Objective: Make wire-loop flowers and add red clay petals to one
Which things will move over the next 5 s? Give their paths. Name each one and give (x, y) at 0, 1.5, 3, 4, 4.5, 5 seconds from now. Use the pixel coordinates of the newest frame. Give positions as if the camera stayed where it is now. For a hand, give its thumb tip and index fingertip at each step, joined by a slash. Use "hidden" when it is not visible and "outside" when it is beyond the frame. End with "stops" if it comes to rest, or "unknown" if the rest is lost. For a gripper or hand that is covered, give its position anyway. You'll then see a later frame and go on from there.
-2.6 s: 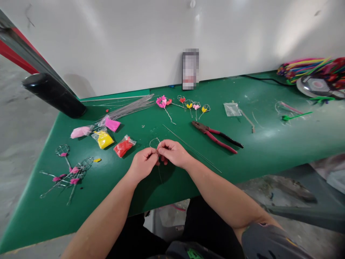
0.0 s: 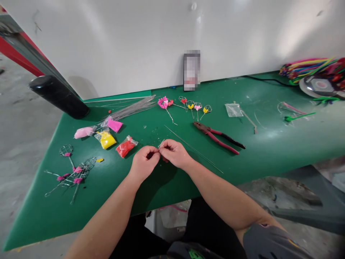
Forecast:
thin silver wire with loop: (159, 149) (158, 149) (158, 148) (158, 148) (159, 148) (160, 160)
left hand: (158, 154)/(158, 155) (157, 153)/(159, 160) (157, 153)/(157, 158) (158, 153)/(158, 159) (158, 153)/(159, 160) (158, 152)/(158, 146)

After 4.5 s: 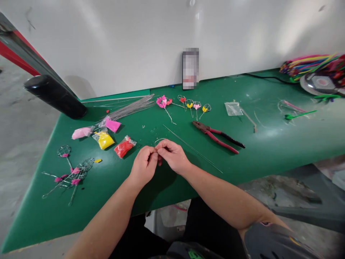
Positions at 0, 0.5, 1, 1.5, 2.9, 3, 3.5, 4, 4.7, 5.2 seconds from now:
thin silver wire with loop: (157, 148) (158, 160) (155, 159) (156, 158) (156, 164) (156, 163) (155, 164) (155, 165) (156, 160) (156, 154)
left hand: (157, 154)/(157, 160) (156, 153)/(157, 147) (150, 148)/(148, 148) (155, 155)/(153, 156) (156, 159)/(153, 162) (156, 159)/(153, 162) (156, 160)/(152, 164) (158, 161)/(153, 164) (155, 157)/(152, 161) (156, 155)/(156, 151)
right hand: (157, 150)/(157, 151) (154, 156)/(158, 154) (151, 160)/(155, 158) (153, 157)/(156, 158) (152, 161)/(155, 165) (152, 161)/(155, 165) (152, 164)/(156, 165) (153, 163)/(156, 166) (154, 162)/(155, 163) (156, 157)/(157, 157)

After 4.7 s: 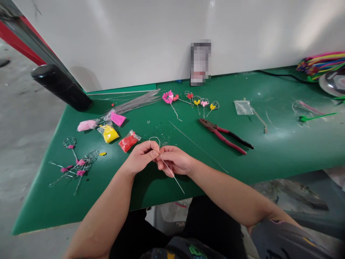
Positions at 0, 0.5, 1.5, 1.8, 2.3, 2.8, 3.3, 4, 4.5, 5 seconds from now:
thin silver wire with loop: (161, 156) (160, 150) (160, 147) (160, 151) (163, 148) (162, 150) (163, 149) (162, 146) stops
left hand: (160, 153)/(156, 157) (161, 151)/(160, 146) (159, 148)/(158, 147) (158, 149)/(158, 150) (164, 151)/(161, 150) (164, 150)/(158, 150) (164, 150)/(159, 151) stops
right hand: (158, 158)/(160, 159) (160, 153)/(162, 153) (162, 151)/(158, 153) (163, 147)/(162, 146) (164, 142)/(166, 144) stops

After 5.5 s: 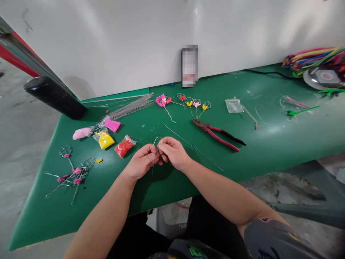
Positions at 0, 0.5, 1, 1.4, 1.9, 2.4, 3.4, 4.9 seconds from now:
thin silver wire with loop: (156, 150) (158, 153) (157, 154) (157, 154) (156, 156) (158, 158) (158, 156) (154, 161)
left hand: (159, 154)/(155, 155) (158, 153)/(156, 153) (155, 151)/(153, 149) (155, 153)/(152, 151) (149, 156)/(148, 152) (150, 153)/(151, 152) (150, 147)/(150, 147) (152, 148)/(149, 146)

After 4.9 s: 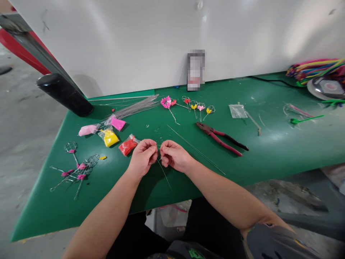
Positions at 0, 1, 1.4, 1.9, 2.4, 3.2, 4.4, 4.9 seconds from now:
thin silver wire with loop: (159, 160) (158, 158) (158, 157) (158, 152) (156, 154) (159, 149) (161, 153) (162, 153)
left hand: (158, 148)/(154, 145) (157, 149)/(155, 147) (156, 149)/(154, 146) (149, 144)/(146, 142) (150, 144)/(146, 142) (154, 144)/(149, 142) (155, 146)/(153, 144) (156, 147)/(154, 145)
right hand: (160, 147)/(164, 150) (163, 151)/(167, 150) (162, 149)/(165, 149) (157, 154)/(158, 153) (157, 158)/(157, 158) (164, 150)/(166, 154) (161, 147)/(160, 147) (162, 146)/(160, 145)

